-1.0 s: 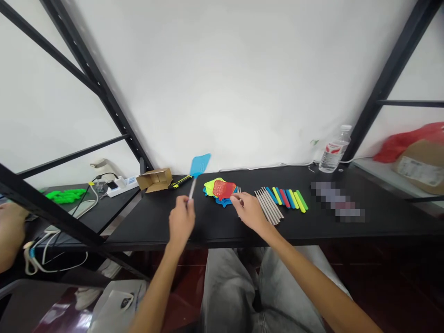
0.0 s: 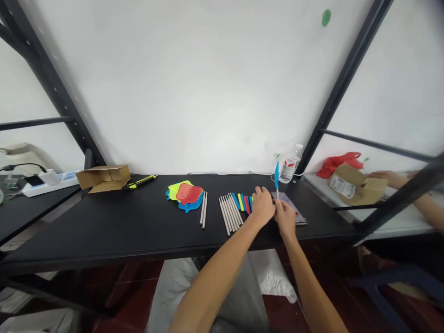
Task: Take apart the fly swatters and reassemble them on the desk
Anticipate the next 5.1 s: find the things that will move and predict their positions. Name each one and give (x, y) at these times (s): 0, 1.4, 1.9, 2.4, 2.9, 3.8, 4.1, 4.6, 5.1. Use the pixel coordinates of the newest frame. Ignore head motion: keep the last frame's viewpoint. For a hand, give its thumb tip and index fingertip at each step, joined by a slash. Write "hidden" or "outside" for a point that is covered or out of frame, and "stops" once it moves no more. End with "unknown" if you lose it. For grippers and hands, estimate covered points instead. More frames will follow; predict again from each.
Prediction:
blue swatter head: (277, 174) hidden (178, 193) (164, 200) stops
right hand: (276, 198)/(270, 202) (213, 201)/(217, 209) (212, 197)/(215, 197) (252, 200)/(257, 192) (243, 203)/(243, 192) (236, 201)/(236, 192) (237, 202)/(236, 192) (237, 201)/(235, 193) (235, 200)/(238, 190)

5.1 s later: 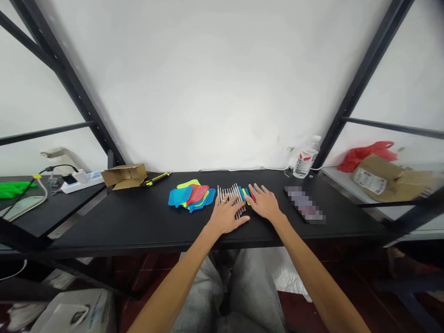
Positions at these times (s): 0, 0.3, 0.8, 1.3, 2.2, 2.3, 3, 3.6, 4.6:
left hand: (249, 219)/(246, 203) (245, 215)/(245, 202) (241, 215)/(242, 203) (241, 217)/(240, 202) (240, 217)/(238, 203) (240, 216)/(238, 203) (240, 218)/(236, 202) stops
right hand: (248, 196)/(250, 186) (249, 196)/(249, 186) (251, 195)/(252, 186) (247, 196)/(249, 187) (239, 204)/(237, 194) (239, 204)/(237, 195) (251, 195)/(251, 184) (250, 205)/(250, 189) (261, 204)/(258, 194)

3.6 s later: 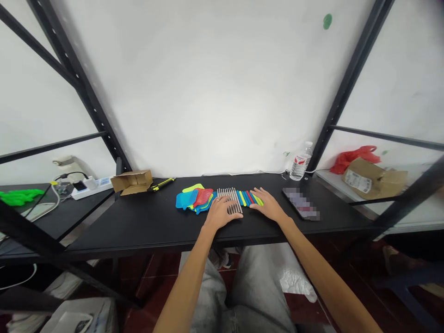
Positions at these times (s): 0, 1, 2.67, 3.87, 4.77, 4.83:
red handle grip: (250, 197) (250, 197) (252, 198) (228, 190) stops
left hand: (243, 216)/(237, 203) (242, 217)/(237, 205) (246, 208)/(242, 207) (215, 187)/(215, 187) stops
right hand: (251, 205)/(251, 191) (262, 205)/(258, 196) (254, 206)/(257, 205) (238, 193)/(237, 192) (236, 196)/(233, 193) (235, 196)/(233, 194)

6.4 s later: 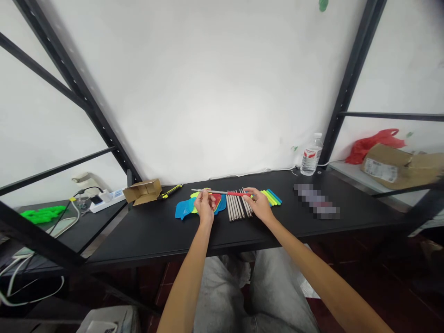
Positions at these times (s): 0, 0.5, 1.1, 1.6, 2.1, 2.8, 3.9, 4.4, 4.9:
red swatter head: (216, 199) (216, 199) (216, 199) (216, 199) (215, 198) (205, 191) (199, 189) stops
red handle grip: (239, 194) (237, 194) (237, 195) (238, 195) (246, 198) (248, 196) (245, 203) stops
metal rod: (210, 191) (209, 191) (219, 192) (220, 193) (227, 188) (231, 186) (226, 197) stops
left hand: (206, 189)/(211, 191) (205, 189)/(211, 190) (215, 190)/(220, 190) (217, 191)/(221, 191) (221, 196)/(217, 193) (205, 198)/(207, 193) (203, 192)/(187, 193) stops
right hand: (245, 195)/(244, 191) (245, 196)/(244, 193) (245, 195)/(243, 199) (247, 193)/(247, 205) (243, 197)/(240, 200) (245, 196)/(242, 199) (241, 202)/(241, 208) stops

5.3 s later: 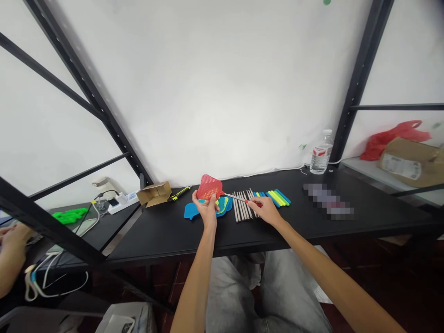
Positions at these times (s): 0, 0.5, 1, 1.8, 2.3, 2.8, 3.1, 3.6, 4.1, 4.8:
red swatter head: (209, 188) (212, 187) (213, 187) (205, 191) (204, 191) (215, 188) (220, 178) (220, 181) (222, 184) (221, 184)
red handle grip: (253, 203) (255, 202) (255, 202) (249, 198) (246, 199) (252, 196) (249, 185) (246, 180) (248, 183) (252, 183)
metal rod: (234, 197) (237, 196) (238, 197) (229, 194) (228, 195) (236, 191) (239, 182) (236, 180) (238, 183) (237, 183)
left hand: (215, 194)/(197, 190) (218, 195)/(201, 189) (220, 195)/(203, 189) (209, 195)/(194, 195) (209, 195)/(192, 195) (215, 201)/(203, 191) (225, 209)/(218, 200) (227, 209)/(221, 198) (228, 210)/(225, 203) (225, 208)/(222, 204)
right hand: (249, 201)/(250, 209) (250, 200)/(250, 208) (251, 200)/(251, 209) (252, 198)/(250, 197) (251, 199)/(248, 202) (255, 197)/(254, 196) (256, 185)/(256, 184) (250, 180)/(249, 181) (252, 181)/(251, 180) (218, 199)/(224, 197)

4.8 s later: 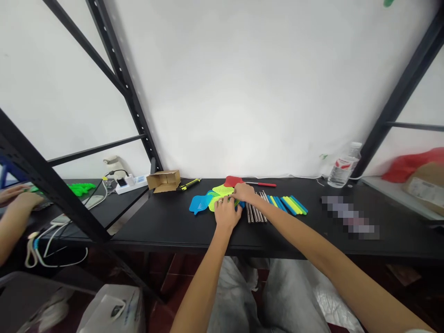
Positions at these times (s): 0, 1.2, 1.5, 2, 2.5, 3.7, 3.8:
left hand: (237, 205)/(234, 201) (235, 204)/(234, 202) (236, 204)/(234, 202) (235, 204)/(234, 202) (236, 201)/(235, 201) (230, 195)/(231, 199) (228, 195)/(229, 200)
right hand: (230, 195)/(236, 195) (245, 195)/(242, 192) (245, 201)/(242, 196) (246, 196)/(243, 192) (240, 193)/(242, 194) (299, 211)/(288, 190) (299, 210)/(287, 190)

